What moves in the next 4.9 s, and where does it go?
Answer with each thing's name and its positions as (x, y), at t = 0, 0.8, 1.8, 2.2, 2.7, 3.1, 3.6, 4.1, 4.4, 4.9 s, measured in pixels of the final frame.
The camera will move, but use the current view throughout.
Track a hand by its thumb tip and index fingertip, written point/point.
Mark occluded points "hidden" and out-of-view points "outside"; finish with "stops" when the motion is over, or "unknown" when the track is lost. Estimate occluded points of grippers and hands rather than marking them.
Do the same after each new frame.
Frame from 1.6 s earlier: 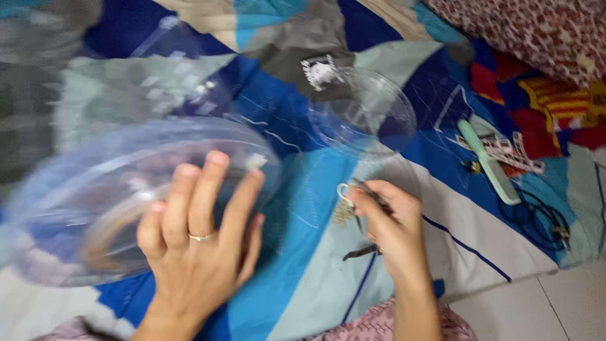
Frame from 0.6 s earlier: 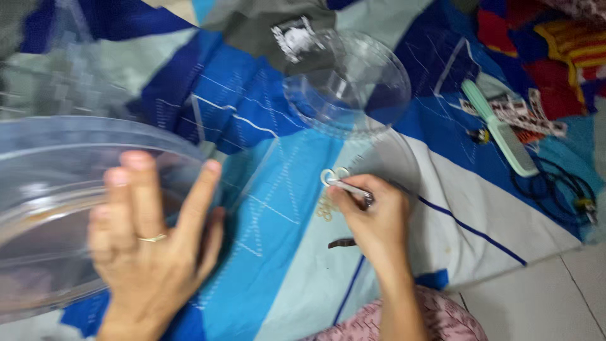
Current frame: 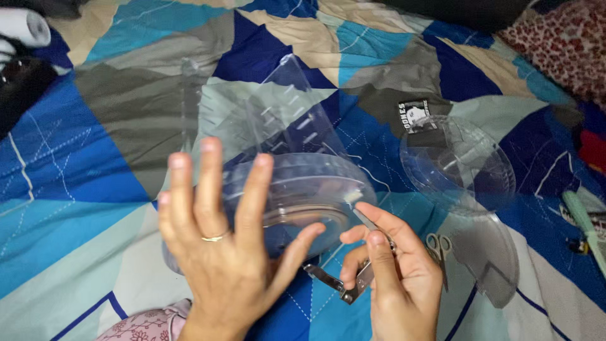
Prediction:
round clear plastic turntable base: (275, 216) (257, 231) (271, 234) (267, 232) (264, 231) (260, 227) (234, 231) (234, 231) (234, 231) (265, 235)
clear plastic divider panel: (260, 128) (250, 123) (239, 142) (250, 139) (253, 131) (253, 132) (254, 126) (254, 126) (254, 126) (255, 135)
clear plastic divider panel: (251, 128) (242, 122) (232, 142) (242, 141) (245, 131) (244, 135) (243, 130) (243, 130) (243, 130) (246, 134)
metal nail clipper: (362, 277) (351, 296) (305, 293) (321, 281) (379, 272) (417, 280) (455, 287) (439, 289) (465, 302) (334, 258)
small translucent rubber ring: (352, 197) (358, 200) (319, 228) (317, 231) (333, 219) (334, 225) hidden hidden hidden hidden
left hand: (315, 222)/(262, 164) (333, 187)/(333, 140) (304, 203)/(308, 180) (310, 200)/(313, 176) (321, 196)/(322, 162) (311, 200)/(322, 175) (370, 282)/(398, 264) (390, 324)/(391, 277) (403, 306)/(431, 280) (338, 211)/(324, 176)
right hand: (372, 233)/(361, 208) (377, 238)/(369, 214) (340, 251)/(319, 244) (336, 255)/(319, 248) (335, 228)/(354, 222) (343, 227)/(352, 220) (422, 264)/(424, 261) (422, 279)/(424, 275) (439, 273)/(427, 281) (326, 246)/(320, 256)

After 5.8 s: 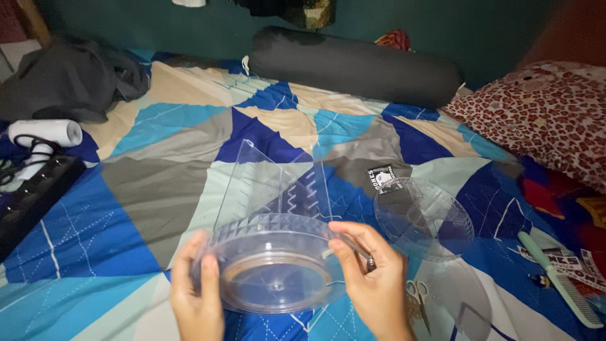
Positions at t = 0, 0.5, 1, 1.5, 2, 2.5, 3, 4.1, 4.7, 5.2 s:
round clear plastic turntable base: (275, 265) (279, 284) (286, 275) (286, 266) (298, 263) (307, 263) (309, 263) (293, 265) (276, 289) (276, 289)
clear plastic divider panel: (279, 194) (283, 208) (270, 203) (258, 204) (266, 204) (271, 203) (272, 203) (270, 207) (252, 201) (252, 201)
clear plastic divider panel: (282, 194) (270, 210) (262, 207) stops
metal nail clipper: (366, 260) (355, 269) (370, 293) (314, 291) (317, 285) (328, 299) (335, 298) hidden (451, 325) (426, 334)
small translucent rubber ring: (327, 253) (307, 263) (289, 265) (278, 264) (298, 260) (321, 274) (321, 282) (309, 272) hidden hidden
small translucent rubber ring: hidden hidden hidden (341, 258) hidden hidden hidden hidden (351, 273) (306, 267)
left hand: (210, 261)/(197, 238) (277, 272)/(276, 228) (256, 274)/(256, 237) (254, 278)/(267, 217) (283, 258)/(292, 231) (292, 264)/(302, 235) (297, 267)/(304, 234) (291, 266)/(291, 239) outside/(386, 319) outside/(372, 325)
right hand: (335, 245)/(335, 230) (315, 256)/(317, 250) (364, 294)/(357, 278) (330, 299)/(318, 283) (329, 295)/(322, 273) (334, 301)/(321, 294) (342, 300)/(330, 296) (320, 272)/(321, 266) (424, 307)/(423, 304) (411, 324)/(409, 319)

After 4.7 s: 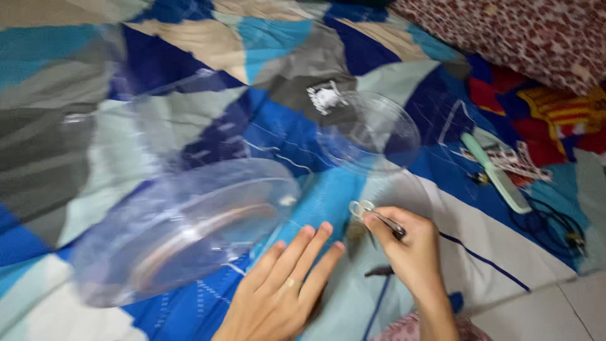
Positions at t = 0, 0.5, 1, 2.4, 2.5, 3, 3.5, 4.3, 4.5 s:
round clear plastic turntable base: (187, 232) (187, 232) (129, 246) (103, 240) (104, 239) (110, 234) (115, 232) (127, 228) (133, 231)
clear plastic divider panel: (151, 137) (151, 137) (132, 137) (96, 145) (98, 145) (109, 141) (113, 145) (110, 135) (119, 132)
clear plastic divider panel: (161, 137) (161, 137) (122, 144) (78, 150) (80, 149) (92, 147) (97, 149) (95, 137) (104, 136)
metal nail clipper: (394, 229) (372, 241) (392, 237) (219, 286) (217, 284) (229, 277) (241, 258) hidden hidden
small translucent rubber ring: (287, 200) (234, 204) (177, 209) (212, 197) (214, 198) (246, 207) (235, 214) (226, 203) (234, 205)
left hand: (313, 276)/(327, 240) (315, 286)/(320, 245) (59, 208)/(59, 180) (167, 197)/(160, 169) (168, 204)/(161, 171) (165, 202)/(162, 178) (164, 203)/(158, 178) (166, 201)/(137, 157) (180, 202)/(162, 162)
right hand: (368, 218)/(368, 215) (358, 235)/(357, 231) (372, 221)/(372, 219) (233, 220)/(219, 219) (237, 220)/(221, 217) (251, 219)/(235, 222) (236, 226)/(225, 233) (218, 198)/(217, 195) (230, 202)/(224, 197)

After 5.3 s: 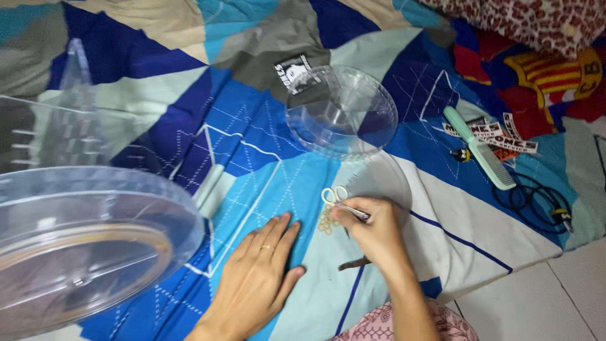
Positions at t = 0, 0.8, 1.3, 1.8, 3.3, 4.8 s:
round clear plastic turntable base: (71, 251) (71, 251) (71, 251) (84, 218) (140, 206) (140, 206)
clear plastic divider panel: (66, 128) (66, 128) (66, 128) (39, 110) (164, 95) (187, 112)
clear plastic divider panel: (52, 140) (52, 140) (52, 140) (29, 117) (168, 98) (195, 114)
metal nail clipper: (362, 218) (338, 251) (289, 199) (274, 213) stops
left hand: (302, 269)/(294, 222) (292, 272)/(291, 232) (239, 239)/(244, 218) outside (104, 172)/(126, 177) (140, 192)/(152, 174)
right hand: (334, 213)/(335, 209) (314, 216)/(308, 219) (274, 171)/(274, 164) (189, 116)/(188, 139) (208, 202)/(239, 204) (219, 186)/(221, 156)

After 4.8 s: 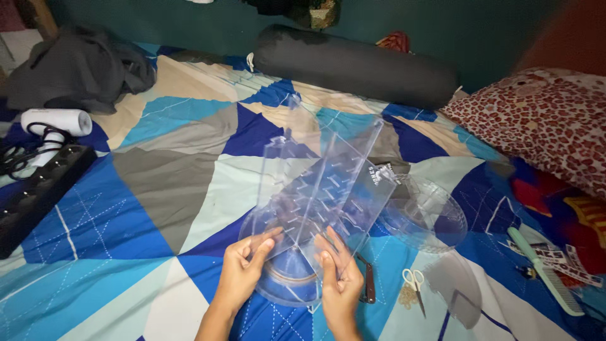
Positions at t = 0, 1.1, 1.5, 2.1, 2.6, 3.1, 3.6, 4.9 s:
clear plastic divider panel: (311, 194) (298, 137) (240, 42) (161, 49) (316, 196) (350, 217) (375, 232) (412, 224)
clear plastic divider panel: (317, 197) (300, 193) (330, 196) (428, 197) (407, 199) (373, 220) (385, 233) (415, 225)
left hand: (272, 243)/(280, 232) (256, 234)/(262, 217) (240, 166)/(245, 145) (176, 140)/(121, 105) (243, 209)/(252, 188) (305, 246)/(299, 214) (333, 233)/(337, 212) (373, 221)/(355, 207)
right hand: (326, 254)/(331, 231) (337, 257)/(340, 233) (371, 261)/(371, 241) (457, 268)/(449, 240) (460, 238)/(445, 236) (436, 237)/(426, 238) (432, 258)/(449, 235) (455, 240)/(481, 227)

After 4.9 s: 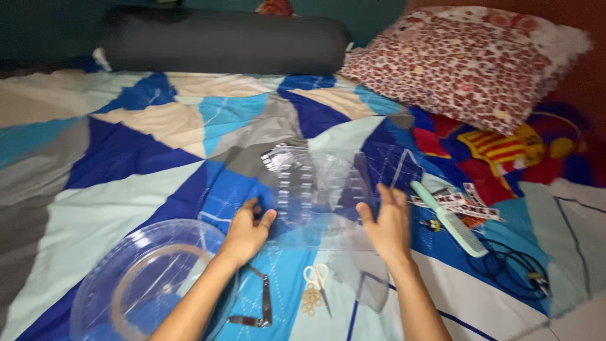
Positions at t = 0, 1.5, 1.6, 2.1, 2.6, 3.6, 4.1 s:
round clear plastic turntable base: (156, 286) (167, 275) (166, 270) (144, 274) (191, 295) (226, 277) (216, 301)
clear plastic divider panel: (320, 199) (345, 187) stops
clear plastic divider panel: (324, 199) (349, 188) stops
left hand: (272, 211)/(256, 200) (25, 266)/(8, 273) (15, 260)/(2, 264) (209, 324)/(107, 236) (213, 334)/(208, 264) (181, 336)/(166, 320) (148, 334)/(144, 323)
right hand: (359, 205)/(380, 184) outside/(132, 310) (156, 327)/(153, 297) (317, 268)/(300, 253) (344, 286)/(318, 268) (377, 278)/(363, 259) (391, 299)/(374, 277)

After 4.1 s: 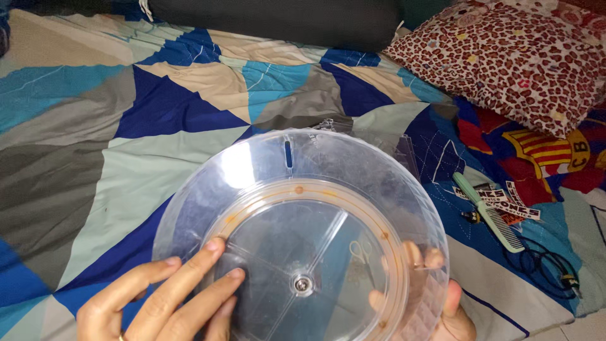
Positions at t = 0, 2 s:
round clear plastic turntable base: (301, 265) (285, 287)
left hand: (228, 288)/(229, 277) outside/(312, 315)
right hand: (453, 285)/(435, 262) (448, 305)/(423, 280)

